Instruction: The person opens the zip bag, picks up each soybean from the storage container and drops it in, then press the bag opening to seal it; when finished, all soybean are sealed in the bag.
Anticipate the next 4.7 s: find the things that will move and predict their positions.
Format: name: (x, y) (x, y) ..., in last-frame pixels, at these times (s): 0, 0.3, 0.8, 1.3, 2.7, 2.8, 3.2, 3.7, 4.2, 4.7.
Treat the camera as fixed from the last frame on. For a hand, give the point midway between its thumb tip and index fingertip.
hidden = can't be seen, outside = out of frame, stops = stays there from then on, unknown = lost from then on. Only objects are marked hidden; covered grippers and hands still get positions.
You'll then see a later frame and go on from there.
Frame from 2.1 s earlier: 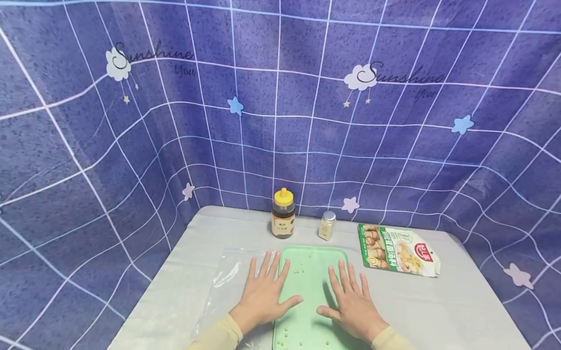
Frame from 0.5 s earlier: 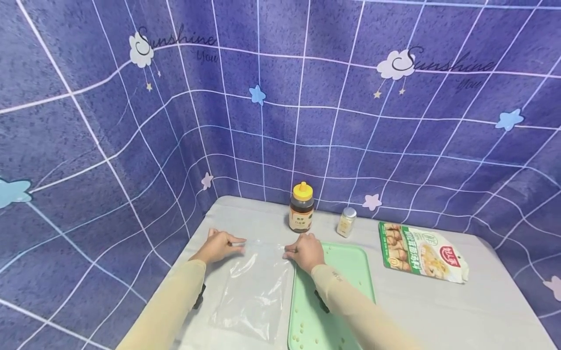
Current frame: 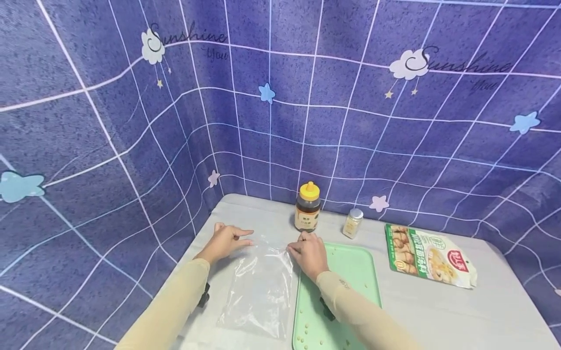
clear plastic zip bag: (260, 288) (257, 294) (264, 307) (265, 317) (268, 336) (268, 337) (271, 332) (275, 340) (276, 343) (279, 341)
left hand: (247, 236) (256, 233) (268, 257) (270, 269) (286, 286) (287, 285) (284, 278) (277, 286) (276, 293) (281, 288)
right hand: (281, 250) (282, 255) (295, 269) (294, 273) (292, 293) (292, 292) (289, 298) (295, 297) (294, 297) (287, 296)

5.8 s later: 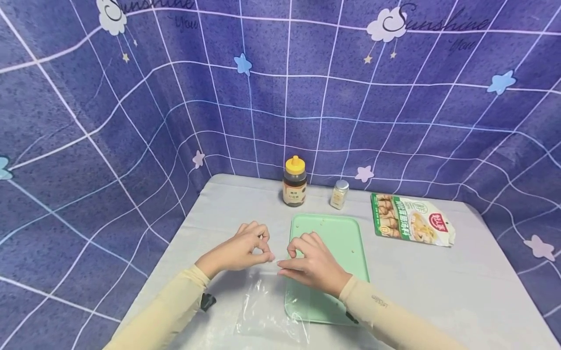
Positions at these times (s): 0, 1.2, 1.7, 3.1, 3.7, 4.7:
clear plastic zip bag: (273, 306) (282, 304) (293, 312) (295, 306) (295, 306) (258, 293)
right hand: (273, 269) (266, 266) (269, 275) (350, 250) (334, 279) (289, 309)

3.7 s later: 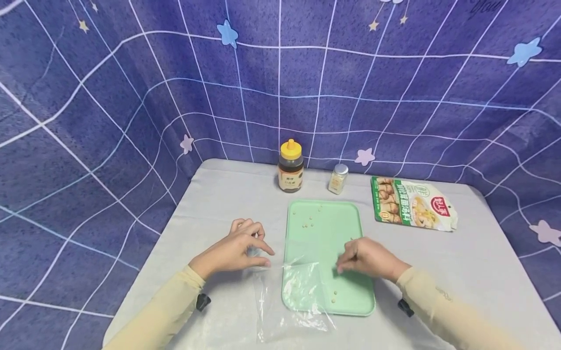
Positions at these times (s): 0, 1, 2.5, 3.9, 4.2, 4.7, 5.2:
clear plastic zip bag: (293, 298) (253, 287) stops
small yellow soybean: (352, 238) (352, 238) (311, 234) hidden hidden hidden hidden
small yellow soybean: (335, 292) (335, 292) (335, 292) (334, 293) (328, 282) (262, 242) hidden
left hand: (266, 261) (254, 255) (245, 250) stops
right hand: (332, 269) (286, 301) (307, 235) (328, 295) (322, 281) (258, 243) (276, 254)

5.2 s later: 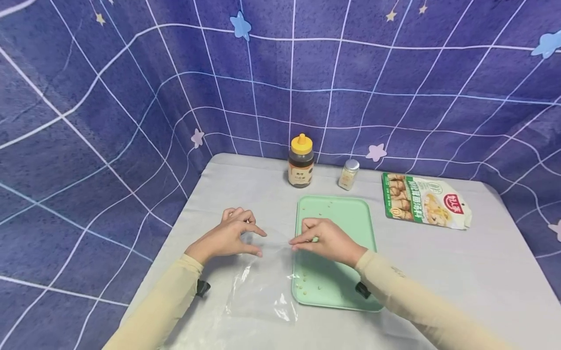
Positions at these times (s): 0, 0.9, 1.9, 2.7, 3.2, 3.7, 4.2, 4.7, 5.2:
small yellow soybean: (342, 297) (341, 298) (266, 234) hidden hidden hidden hidden hidden hidden
small yellow soybean: (319, 288) (319, 288) (319, 288) (319, 288) (319, 288) (319, 288) (317, 290) (304, 265) (273, 238)
right hand: (286, 248) (333, 301) (261, 235) (279, 236) (305, 272) (314, 284) (311, 293) (298, 266) (268, 241)

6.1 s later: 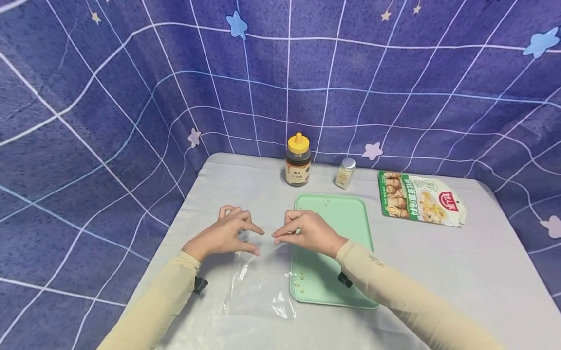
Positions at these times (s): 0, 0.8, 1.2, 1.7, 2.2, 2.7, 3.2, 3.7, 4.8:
small yellow soybean: (302, 273) (302, 273) (302, 273) (300, 271) (298, 268) (269, 229) (268, 225) (268, 229) hidden
right hand: (269, 241) (297, 272) (295, 274) (294, 273) (292, 269) (265, 231) (262, 226) (264, 231) (297, 284)

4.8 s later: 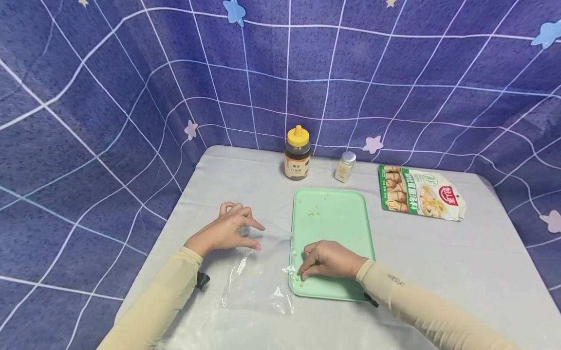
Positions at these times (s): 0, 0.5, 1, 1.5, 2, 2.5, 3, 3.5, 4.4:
small yellow soybean: (301, 274) (301, 272) (282, 227) (267, 221) (270, 226) hidden hidden hidden hidden
small yellow soybean: hidden hidden hidden hidden hidden hidden (301, 257) (296, 257) (282, 212)
right hand: (296, 278) (295, 273) (277, 230) (262, 223) (265, 227) (283, 241) (296, 255) (289, 257) (277, 214)

